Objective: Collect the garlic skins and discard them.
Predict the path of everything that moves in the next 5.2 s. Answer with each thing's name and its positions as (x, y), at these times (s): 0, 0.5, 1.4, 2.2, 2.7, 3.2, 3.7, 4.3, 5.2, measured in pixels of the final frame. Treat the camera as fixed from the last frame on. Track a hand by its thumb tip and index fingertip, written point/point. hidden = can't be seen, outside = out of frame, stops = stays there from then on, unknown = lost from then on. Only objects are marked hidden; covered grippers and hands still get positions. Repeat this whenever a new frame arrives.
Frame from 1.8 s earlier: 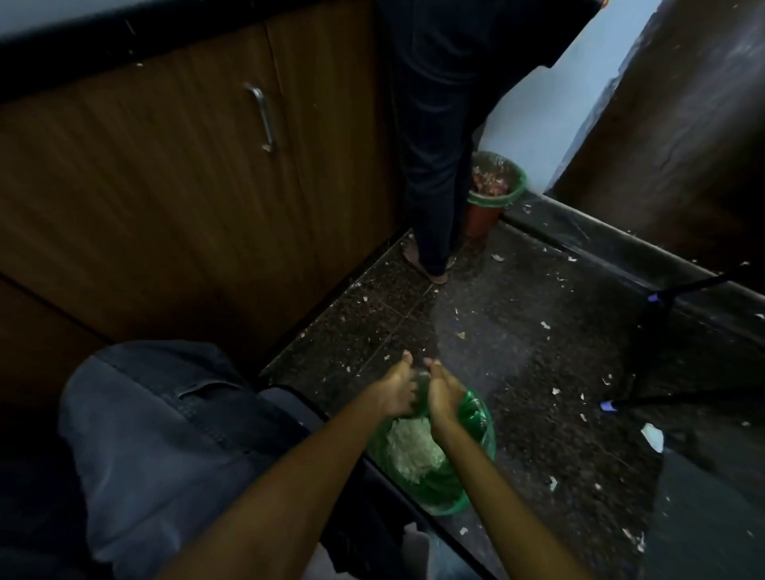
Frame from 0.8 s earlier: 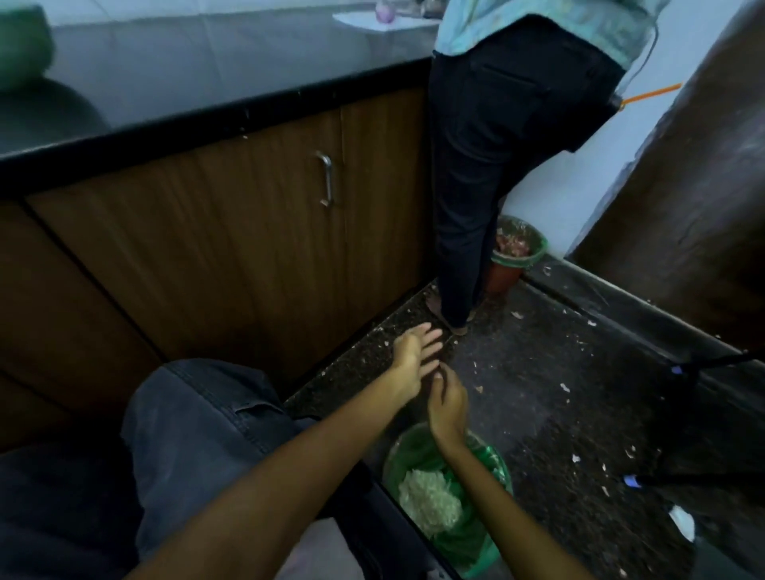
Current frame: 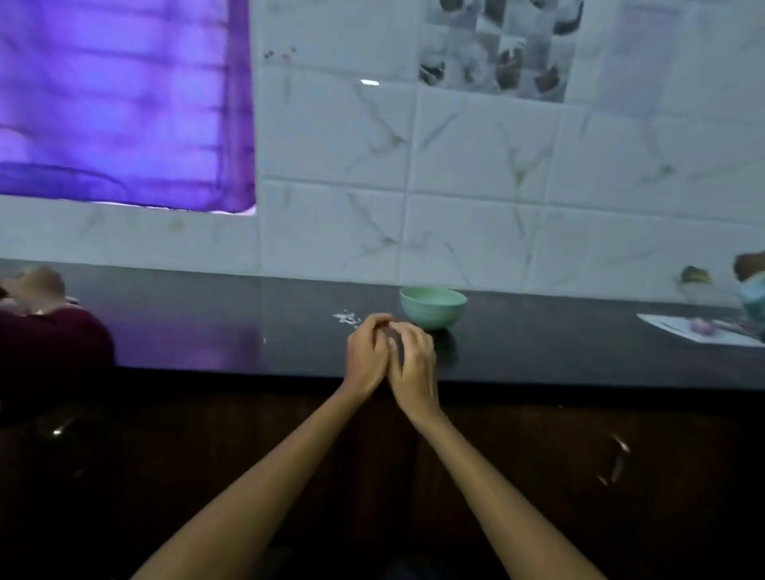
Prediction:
bunch of white garlic skins: (347, 318) (347, 318) (343, 330) (348, 348) stops
left hand: (380, 332)/(392, 321) (336, 332)/(321, 319) (334, 298)/(345, 313) (333, 305)/(339, 316) (337, 302)/(343, 313) (345, 315)/(365, 327) (349, 317)/(351, 323) (356, 315)/(360, 323) (349, 332)/(343, 315)
right hand: (392, 338)/(391, 328) (351, 334)/(385, 324) (342, 319)/(330, 328) (363, 318)/(356, 313) (351, 321)/(335, 328) (377, 336)/(362, 326) (367, 331)/(351, 328) (370, 322)/(363, 322) (374, 327)/(368, 313)

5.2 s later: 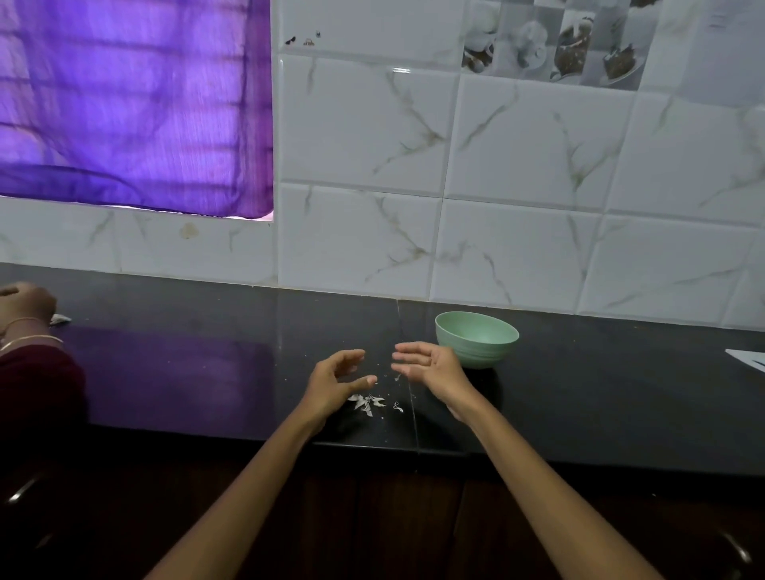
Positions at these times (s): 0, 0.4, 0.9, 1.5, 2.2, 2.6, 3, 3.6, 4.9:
bunch of white garlic skins: (369, 403) (369, 403) (378, 406) (374, 403) (374, 403) (379, 401) (379, 403) (380, 422) (384, 491)
left hand: (374, 379)/(367, 355) (374, 345)/(381, 340) (381, 356)/(386, 358) (356, 372)/(358, 344) (376, 384)/(372, 362) (372, 359)/(380, 353) (364, 374)/(357, 358) (372, 480)/(414, 487) (376, 477)/(412, 488)
right hand: (405, 373)/(397, 353) (395, 386)/(399, 373) (392, 380)/(390, 376) (402, 350)/(389, 356) (426, 388)/(413, 358) (388, 373)/(377, 374) (401, 380)/(381, 367) (377, 393)/(359, 419) (388, 424)/(371, 447)

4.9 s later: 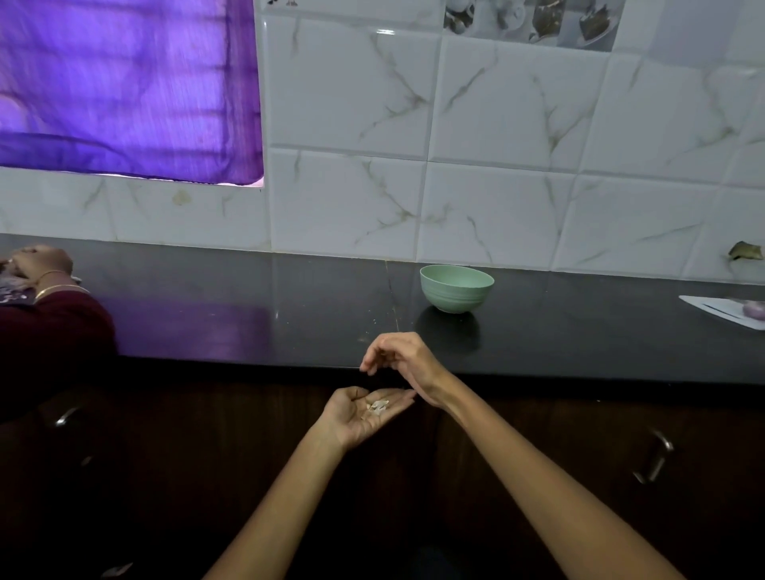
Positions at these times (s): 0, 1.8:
left hand: (370, 395)/(401, 403) outside
right hand: (379, 346)/(366, 363) outside

